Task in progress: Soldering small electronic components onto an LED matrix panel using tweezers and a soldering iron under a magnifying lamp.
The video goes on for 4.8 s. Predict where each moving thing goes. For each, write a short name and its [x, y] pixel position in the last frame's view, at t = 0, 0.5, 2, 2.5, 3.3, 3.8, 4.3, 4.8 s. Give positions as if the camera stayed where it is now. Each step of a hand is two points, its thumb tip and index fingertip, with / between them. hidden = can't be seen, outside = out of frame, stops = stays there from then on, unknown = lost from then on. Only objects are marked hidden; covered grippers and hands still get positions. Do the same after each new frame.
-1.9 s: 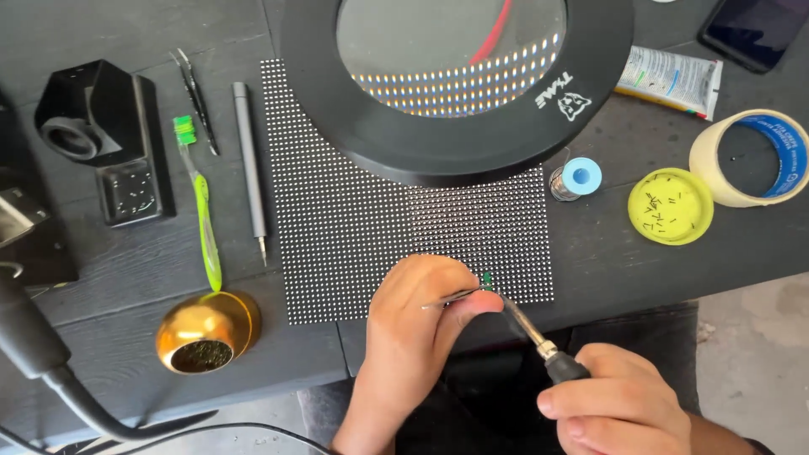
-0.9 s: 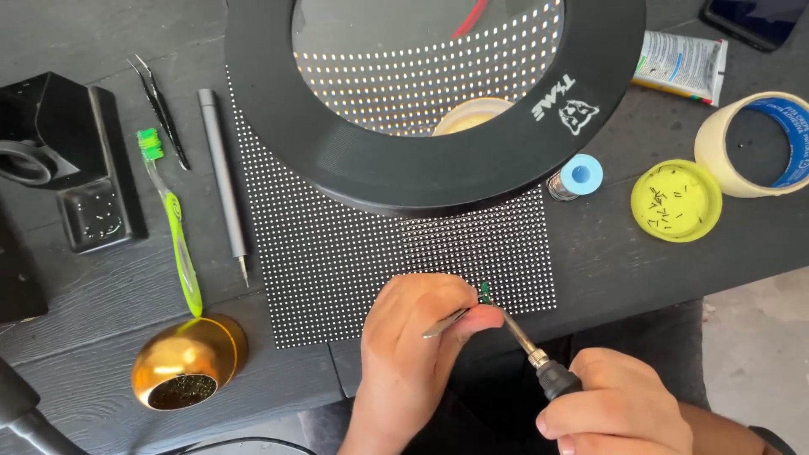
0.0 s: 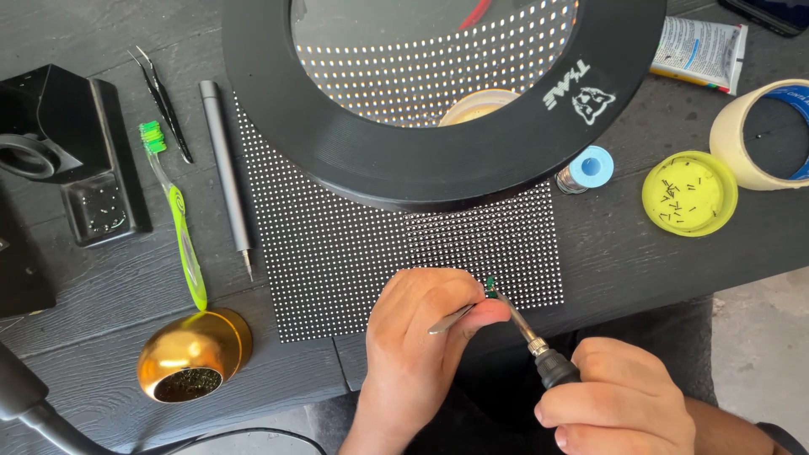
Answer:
black-handled soldering iron: [559, 372] [561, 380] [562, 372] [563, 375] [562, 374] [564, 376] [564, 380] outside
left hand: [501, 310]/[478, 300] [499, 309]/[478, 302] [501, 310]/[479, 301] [504, 311]/[481, 302] [505, 312]/[483, 304] [504, 310]/[482, 304] [506, 312]/[483, 308] [507, 328]/[479, 323]
right hand: [578, 434]/[571, 435] [576, 434]/[575, 444] [593, 442]/[580, 442] [590, 442]/[579, 446] [585, 441]/[580, 443] [590, 446]/[581, 442] [592, 451]/[583, 447] outside

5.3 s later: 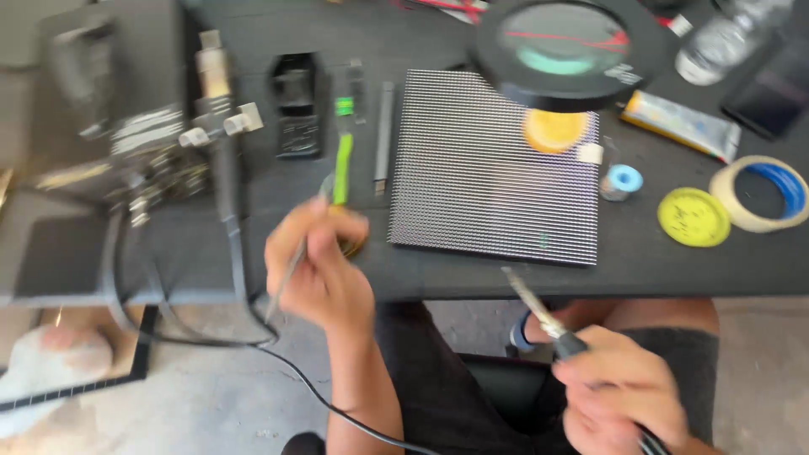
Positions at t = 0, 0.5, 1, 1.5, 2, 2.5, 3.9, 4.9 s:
black-handled soldering iron: [575, 354] [385, 285] [373, 237] [398, 282] [276, 59] [262, 78] [273, 101] [273, 101]
silver curved tweezers: [297, 257] [256, 219] [261, 219] [251, 225] [334, 273] [439, 334] [541, 174] [537, 166]
left hand: [317, 227]/[332, 215] [266, 208]/[288, 210] [262, 209]/[282, 209] [251, 222]/[273, 216] [335, 259]/[330, 261] [431, 332]/[417, 347] [554, 172]/[559, 152] [552, 157]/[556, 147]
right hand: [618, 420]/[591, 406] [312, 319]/[320, 334] [277, 267]/[287, 284] [278, 342]/[292, 358] [67, 168]/[123, 166] [181, 116]/[194, 124] [631, 170]/[657, 133] [641, 166]/[626, 180]

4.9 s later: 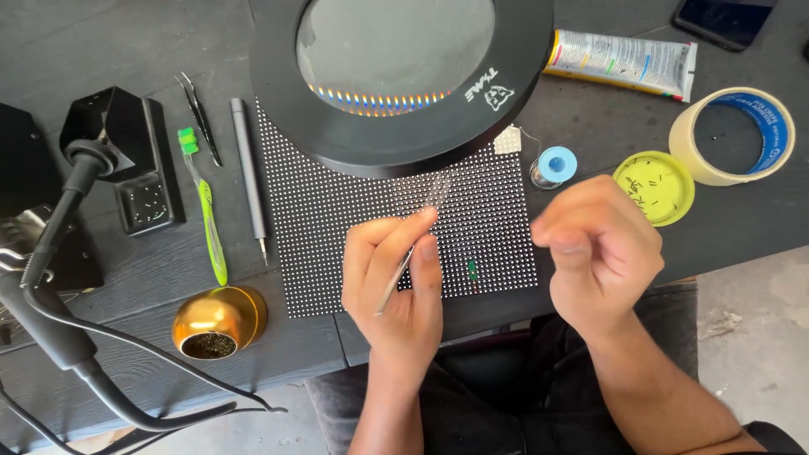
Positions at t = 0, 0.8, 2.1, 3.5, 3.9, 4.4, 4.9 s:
silver curved tweezers: [406, 257] [448, 284] [424, 282] [408, 286] [426, 276] [440, 278] [436, 287]
left hand: [423, 239]/[429, 215] [466, 277]/[452, 267] [437, 262]/[432, 259] [419, 277]/[418, 264] [438, 268]/[433, 255] [452, 271]/[443, 257] [446, 281]/[434, 274]
right hand: [548, 234]/[540, 231] [521, 205]/[525, 208] [544, 196]/[540, 190] [534, 215]/[527, 205] [551, 223]/[543, 218] [566, 233]/[561, 228] [544, 247]/[590, 274]

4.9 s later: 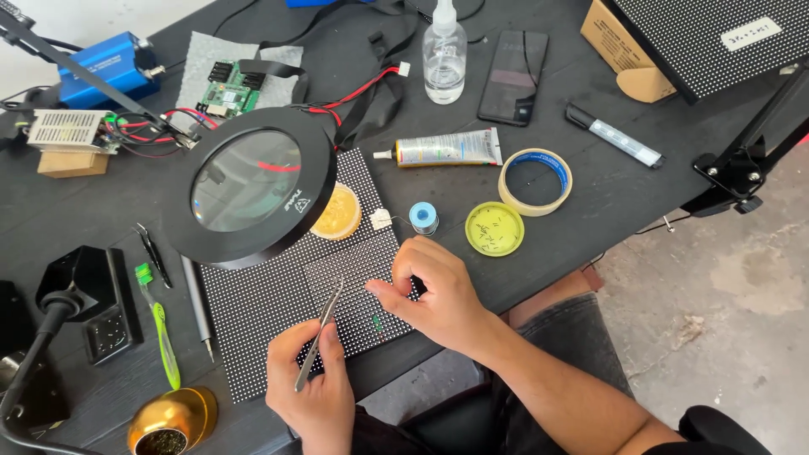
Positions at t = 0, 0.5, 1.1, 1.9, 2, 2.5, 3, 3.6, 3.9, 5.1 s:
silver curved tweezers: [320, 334] [325, 323] [298, 352] [253, 403] [245, 412] [264, 417] [292, 366] [311, 374] [310, 369] [325, 350]
black strip of LED component tape: hidden hidden hidden hidden [435, 219] [338, 298] [293, 324] [297, 305] [284, 315] [284, 300]
left hand: [327, 327]/[317, 324] [333, 321]/[325, 314] [306, 351]/[295, 344] [260, 398]/[256, 394] [251, 404]/[247, 402] [264, 412]/[282, 380] [296, 346]/[287, 340] [316, 332]/[300, 326] [307, 328]/[299, 321] [299, 324]/[308, 324]
right hand: [370, 282]/[407, 294] [406, 276]/[417, 287] [481, 67]/[471, 32] [524, 230]/[525, 259] [470, 260]/[464, 282] [359, 332]/[358, 341] [326, 345]/[318, 329] [342, 322]/[334, 309] [331, 320]/[322, 315] [329, 304]/[320, 308]

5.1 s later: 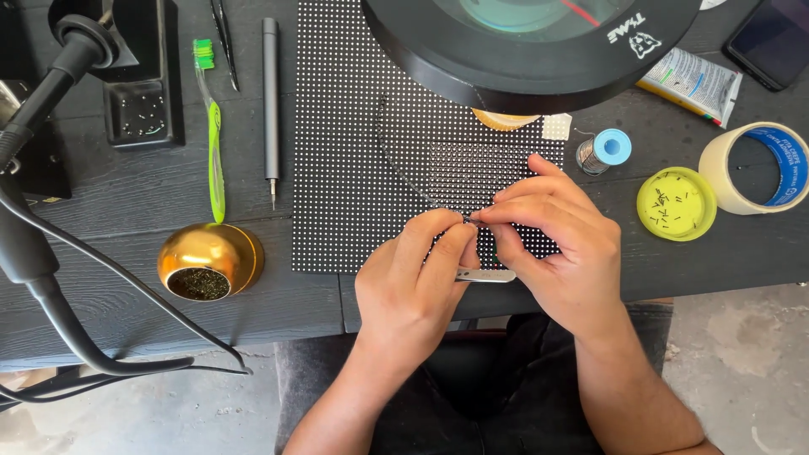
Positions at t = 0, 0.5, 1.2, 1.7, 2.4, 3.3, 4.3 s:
silver curved tweezers: [478, 274] [479, 273] [409, 316] [411, 310] [434, 238] [428, 242] [448, 262]
black strip of LED component tape: [402, 177] [403, 193] [594, 129] [788, 64] [670, 121] stops
left hand: [448, 225]/[465, 231] [442, 229]/[466, 231] [434, 274]/[451, 240] [422, 315]/[448, 257] [447, 234]/[446, 210] [445, 234]/[451, 223] [468, 256]/[471, 251]
right hand: [494, 215]/[483, 217] [491, 215]/[482, 220] [691, 201]/[694, 202] outside [579, 223]/[568, 222] [533, 203]/[529, 204] [510, 238]/[515, 239]

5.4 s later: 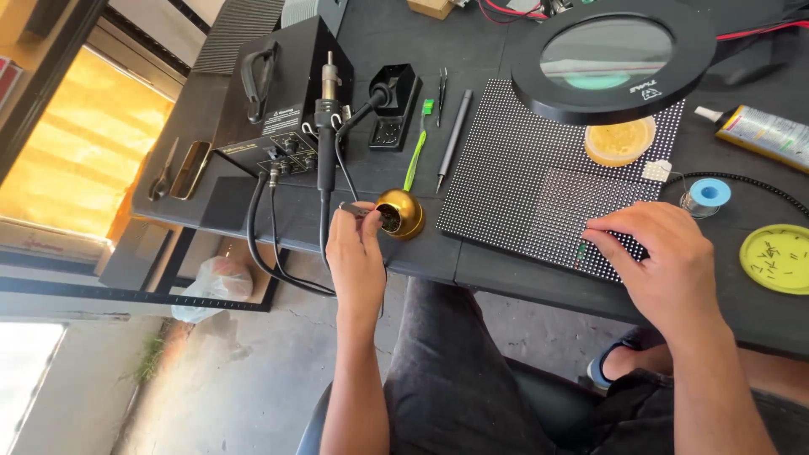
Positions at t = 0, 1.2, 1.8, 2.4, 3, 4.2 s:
silver curved tweezers: [359, 210] [554, 187] [553, 198] [554, 196] [554, 198] [556, 221]
left hand: [367, 216]/[373, 216] [564, 196]/[558, 173] [573, 202]/[556, 190] [572, 196]/[558, 192] [572, 197]/[561, 193] [572, 219]/[571, 214]
right hand: [587, 233]/[594, 231] [611, 204]/[626, 175] [601, 215]/[624, 180] [604, 238]/[603, 224] [604, 233]/[601, 221] [647, 204]/[641, 214]

